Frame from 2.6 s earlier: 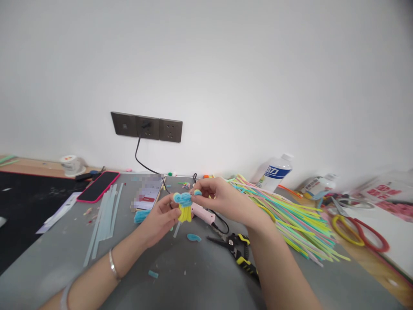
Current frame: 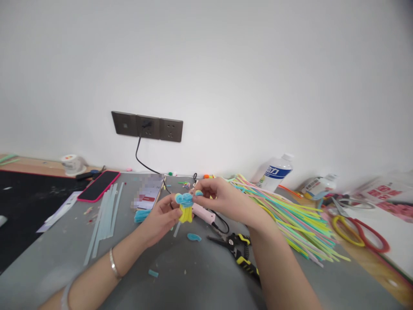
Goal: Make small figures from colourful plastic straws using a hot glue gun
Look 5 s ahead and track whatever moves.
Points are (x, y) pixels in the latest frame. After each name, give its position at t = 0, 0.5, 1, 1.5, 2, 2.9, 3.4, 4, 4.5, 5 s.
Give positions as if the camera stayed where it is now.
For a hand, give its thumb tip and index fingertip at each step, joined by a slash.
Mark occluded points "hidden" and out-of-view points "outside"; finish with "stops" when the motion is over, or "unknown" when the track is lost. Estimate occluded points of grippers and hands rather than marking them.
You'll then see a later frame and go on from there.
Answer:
right hand: (193, 199)/(194, 204) (193, 199)/(195, 204) (193, 199)/(195, 204) (193, 200)/(196, 204) (194, 199)/(196, 205) (194, 200)/(197, 205) (193, 199)/(196, 205) (193, 200)/(196, 205) (193, 200)/(197, 205) (195, 197)/(194, 195)

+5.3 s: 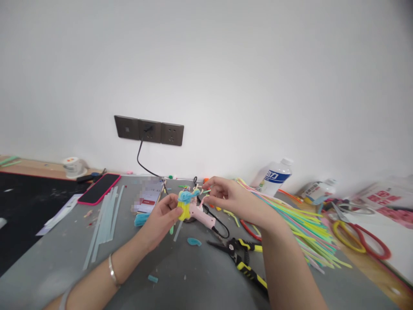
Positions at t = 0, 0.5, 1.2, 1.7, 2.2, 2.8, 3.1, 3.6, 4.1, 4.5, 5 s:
blue and yellow pipe-cleaner figure: (185, 202) (189, 210) (190, 212) (191, 212) (191, 213) (186, 207) (186, 207) (187, 207) (187, 208) (186, 207) (184, 206)
left hand: (183, 206)/(181, 204) (183, 215)/(177, 222) (185, 214)/(183, 208) (184, 214)/(185, 209) (185, 214)/(185, 210) (181, 211)/(175, 219) (180, 211)/(175, 223) stops
right hand: (203, 197)/(203, 193) (210, 197)/(209, 197) (200, 196)/(196, 200) (199, 198)/(196, 201) (199, 199)/(197, 203) (203, 189)/(202, 194) (195, 195)/(194, 202) (193, 196)/(196, 203) (190, 197)/(192, 203) (198, 194)/(200, 200) (212, 182)/(214, 189)

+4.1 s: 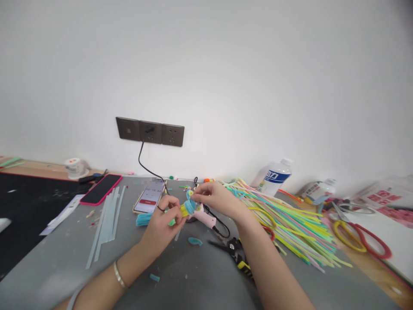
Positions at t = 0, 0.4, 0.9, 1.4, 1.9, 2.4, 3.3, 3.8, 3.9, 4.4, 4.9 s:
blue and yellow pipe-cleaner figure: (188, 208) (187, 207) (185, 206) (184, 206) (186, 208) (186, 208) (186, 202) (190, 212) (191, 213) (190, 214) (183, 200)
left hand: (182, 213)/(176, 225) (181, 212)/(175, 223) (180, 212)/(174, 223) (180, 212)/(174, 224) (182, 213)/(176, 226) (182, 213)/(176, 226) (183, 203)/(178, 203) (189, 206)/(183, 212) (189, 207)/(182, 215) (189, 210)/(181, 215) (183, 201)/(178, 199)
right hand: (191, 197)/(193, 203) (199, 194)/(201, 200) (212, 182)/(214, 189) (226, 178)/(229, 189) (202, 202)/(201, 206) (216, 194)/(219, 200) (205, 195)/(199, 192) (194, 200)/(191, 200) (194, 200)/(190, 201) (193, 203)/(191, 204) (201, 181)/(196, 185)

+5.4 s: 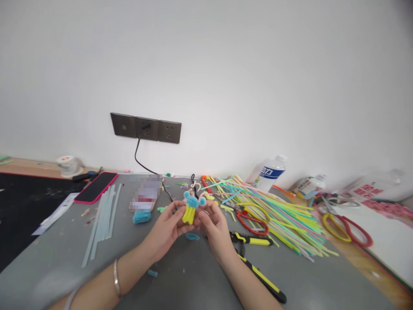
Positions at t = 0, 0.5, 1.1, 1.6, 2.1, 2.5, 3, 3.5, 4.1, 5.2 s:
left hand: (189, 206)/(186, 207) (194, 216)/(188, 219) (194, 214)/(188, 216) (192, 213)/(189, 217) (192, 214)/(191, 217) (190, 213)/(190, 217) (189, 213)/(188, 221) (188, 213)/(184, 225) stops
right hand: (200, 211)/(201, 210) (197, 214)/(207, 217) (198, 214)/(201, 215) (203, 213)/(201, 215) (202, 212)/(201, 216) (202, 212)/(203, 217) stops

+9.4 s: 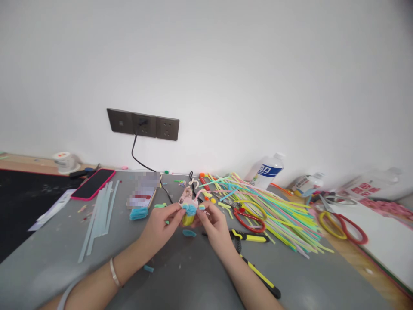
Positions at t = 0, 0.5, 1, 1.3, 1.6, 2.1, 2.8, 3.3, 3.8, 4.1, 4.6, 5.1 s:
blue and yellow pipe-cleaner figure: (190, 214) (190, 213) (190, 209) (185, 206) (186, 207) (186, 207) (182, 203) (176, 195) (178, 191) (172, 190) (169, 187) (174, 188)
pink hot glue gun: (192, 201) (192, 201) (192, 201) (192, 201) (192, 201) (192, 201) (192, 201) (192, 201) (192, 205) (191, 200) (227, 186) (221, 194)
left hand: (184, 210)/(180, 223) (184, 210)/(180, 223) (189, 216)/(182, 212) (191, 212)/(178, 213) (192, 213)/(178, 216) (190, 215)/(176, 217) (187, 209)/(173, 215) (179, 201)/(171, 203) (178, 198)/(171, 194) (178, 197)/(170, 192) (175, 195)/(168, 188) (178, 197)/(173, 193)
right hand: (198, 209)/(200, 215) (198, 209)/(199, 214) (199, 208)/(200, 210) (196, 213)/(199, 216) (191, 218)/(190, 220) (194, 215)/(193, 224) (190, 225)/(189, 233) (186, 223)/(193, 235) (192, 212)/(194, 197) (199, 207)/(200, 192) (222, 193)/(222, 201) (223, 203)/(210, 206)

